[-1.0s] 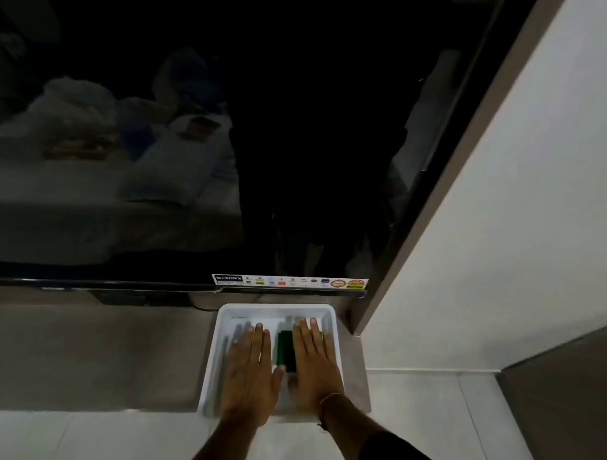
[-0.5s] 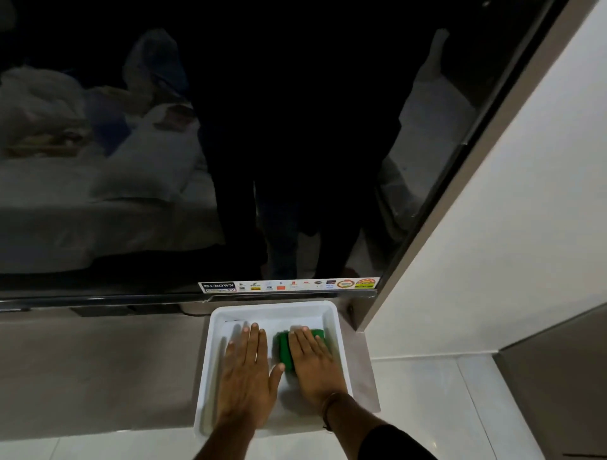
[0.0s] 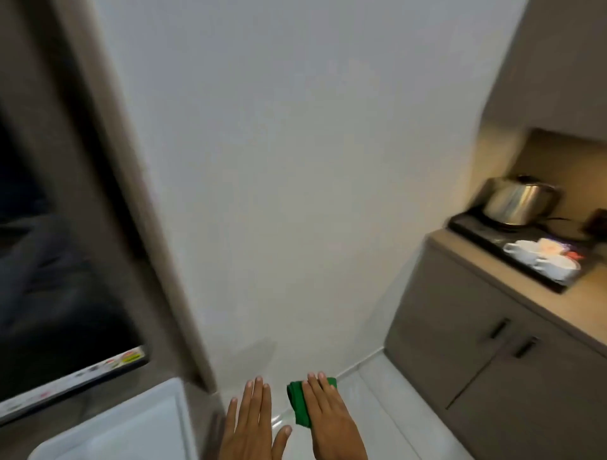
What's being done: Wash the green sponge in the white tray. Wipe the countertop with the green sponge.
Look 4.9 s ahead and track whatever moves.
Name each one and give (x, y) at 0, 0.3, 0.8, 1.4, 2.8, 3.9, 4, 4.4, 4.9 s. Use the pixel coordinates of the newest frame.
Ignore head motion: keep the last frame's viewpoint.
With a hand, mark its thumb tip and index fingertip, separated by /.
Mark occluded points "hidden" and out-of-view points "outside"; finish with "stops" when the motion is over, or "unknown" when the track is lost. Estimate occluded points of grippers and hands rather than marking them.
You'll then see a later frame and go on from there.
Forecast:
green sponge: (308, 398) (479, 399) outside outside outside outside outside outside outside
left hand: (288, 418)/(267, 380) (467, 396)/(441, 353) outside/(604, 339) outside outside stops
right hand: (314, 450)/(306, 402) (488, 444)/(477, 400) outside outside outside outside outside outside outside

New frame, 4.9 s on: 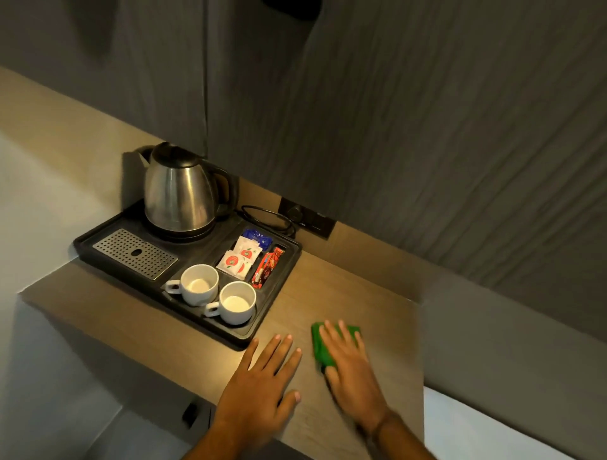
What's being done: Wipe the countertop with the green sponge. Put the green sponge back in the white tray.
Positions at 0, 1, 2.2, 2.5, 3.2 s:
green sponge: (332, 342) (350, 400) hidden hidden hidden
right hand: (334, 378)/(327, 334) (347, 420)/(348, 370) unknown

